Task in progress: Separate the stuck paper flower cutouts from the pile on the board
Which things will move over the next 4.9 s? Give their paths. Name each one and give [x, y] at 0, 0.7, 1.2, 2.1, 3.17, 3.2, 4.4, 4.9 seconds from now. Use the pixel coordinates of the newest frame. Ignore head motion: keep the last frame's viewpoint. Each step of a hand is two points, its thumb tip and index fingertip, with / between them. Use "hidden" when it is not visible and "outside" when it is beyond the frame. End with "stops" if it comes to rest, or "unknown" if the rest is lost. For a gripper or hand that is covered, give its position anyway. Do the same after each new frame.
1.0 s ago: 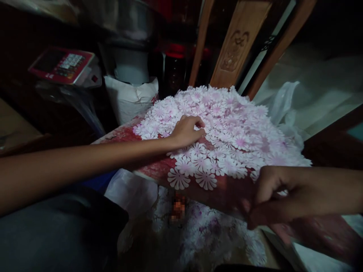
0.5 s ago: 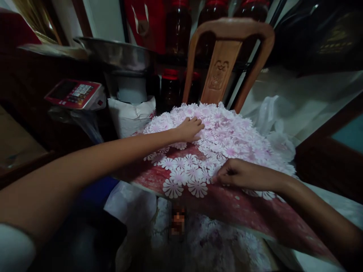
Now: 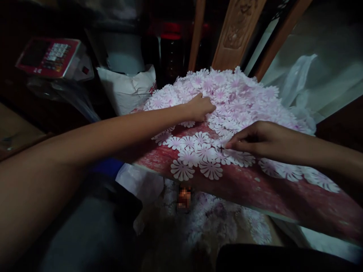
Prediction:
left hand: [205, 115]/[209, 113] [210, 108]/[213, 107] [218, 115]/[221, 115] [222, 117]/[214, 108] [211, 105]/[204, 106] [211, 106]/[204, 106] [213, 111]/[210, 113] [214, 111]/[210, 109]
right hand: [220, 149]/[228, 154] [216, 113]/[223, 105] [219, 117]/[224, 119] [218, 116]/[222, 120] [219, 118]/[222, 119] stops

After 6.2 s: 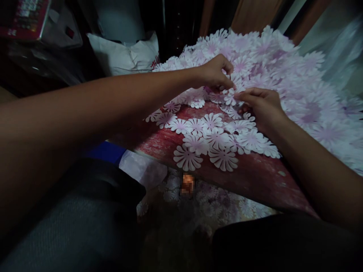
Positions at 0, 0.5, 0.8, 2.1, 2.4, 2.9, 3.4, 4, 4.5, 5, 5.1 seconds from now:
left hand: [235, 90]/[227, 82] [233, 94]/[228, 89] [231, 92]/[226, 86] [226, 94]/[224, 90] [228, 94]/[223, 91] [229, 96]/[222, 95] [226, 97]/[221, 95] [225, 96]/[222, 96] [224, 94]/[222, 90] [224, 94]/[218, 93] [224, 95]/[219, 94]

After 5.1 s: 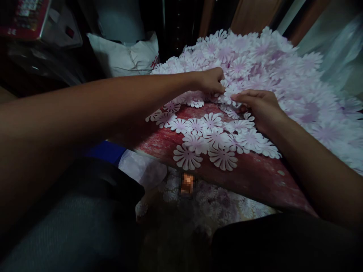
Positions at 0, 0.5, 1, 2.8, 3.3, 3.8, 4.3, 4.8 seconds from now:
white and pink paper flower cutout: [229, 95] [229, 96] [229, 95] [228, 96] [227, 96] [227, 97] [240, 92] [270, 111]
left hand: [223, 95]/[219, 94] [219, 95]/[218, 93] [221, 95]/[217, 91] [220, 101]/[219, 92] [219, 102]/[218, 94] [219, 101]/[219, 92] [223, 106]/[220, 93] [224, 106]/[220, 93]
right hand: [230, 100]/[235, 100] [230, 100]/[235, 100] [231, 100]/[235, 100] [231, 100]/[236, 101] [230, 100]/[235, 100] [229, 101]/[236, 100] [238, 98]/[239, 99] [245, 111]/[254, 110]

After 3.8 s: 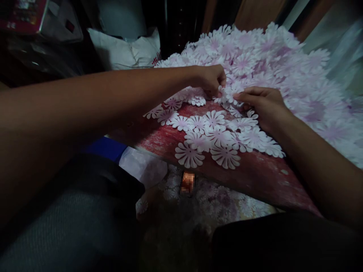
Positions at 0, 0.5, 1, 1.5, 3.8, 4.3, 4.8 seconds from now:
white and pink paper flower cutout: [230, 94] [244, 89] [275, 108] hidden hidden hidden hidden
white and pink paper flower cutout: hidden hidden hidden hidden hidden [241, 106] [244, 96]
left hand: [221, 99]/[222, 90] [226, 104]/[222, 90] [226, 104]/[222, 91] [224, 102]/[220, 91] [245, 84]/[240, 72] [233, 104]/[231, 89] [231, 100]/[233, 93]
right hand: [231, 99]/[239, 97] [241, 96]/[243, 96] [250, 108]/[259, 107] [264, 106]/[262, 115] [238, 98]/[254, 84] [247, 103]/[242, 103] [247, 102]/[243, 100]

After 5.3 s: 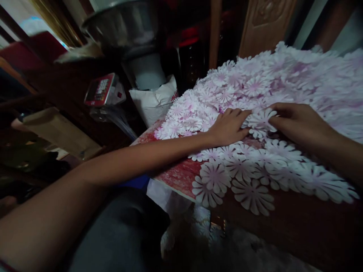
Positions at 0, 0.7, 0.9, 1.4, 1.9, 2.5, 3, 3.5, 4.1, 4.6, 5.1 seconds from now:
white and pink paper flower cutout: [261, 122] [262, 120] [265, 120] [264, 122] [265, 121] [287, 110] [284, 121] [305, 97] [289, 110] [277, 108] [283, 98]
left hand: [245, 129]/[251, 112] [245, 123]/[246, 120] [245, 122]/[245, 121] [250, 133]/[244, 129] [250, 130]/[246, 128] [236, 116]/[248, 102] [260, 119]/[249, 122] [243, 125]/[249, 112] [263, 116]/[259, 115] [265, 115]/[248, 123] [269, 114]/[244, 124]
right hand: [268, 122]/[260, 119] [268, 126]/[268, 124] [269, 126]/[268, 125] [271, 126]/[272, 128] [271, 126]/[270, 127] [273, 125]/[263, 108] [258, 115]/[271, 113] [273, 114]/[280, 99] [252, 124]/[268, 109] [270, 124]/[264, 105] [287, 113]/[289, 86]

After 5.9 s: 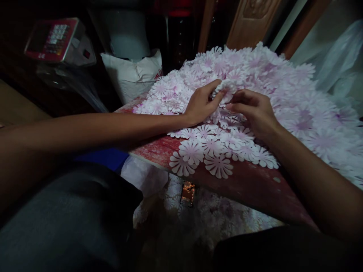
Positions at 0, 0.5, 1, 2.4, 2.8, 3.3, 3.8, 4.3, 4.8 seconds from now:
white and pink paper flower cutout: [226, 88] [235, 97] [234, 100] [237, 98] [239, 97] [239, 103] [233, 112] [226, 120] [226, 120]
left hand: [231, 87]/[224, 94] [238, 99]/[220, 106] [226, 101]/[227, 102] [233, 98]/[229, 99] [232, 98]/[222, 103] [231, 99]/[220, 104] [235, 93]/[219, 106] [235, 95]/[222, 104] [234, 93]/[221, 103]
right hand: [225, 110]/[231, 103] [218, 115]/[229, 107] [228, 111]/[232, 107] [227, 110]/[234, 108] [239, 111]/[237, 104] [222, 115]/[230, 107] [226, 106]/[233, 106] [245, 98]/[249, 96] [231, 99]/[240, 100]

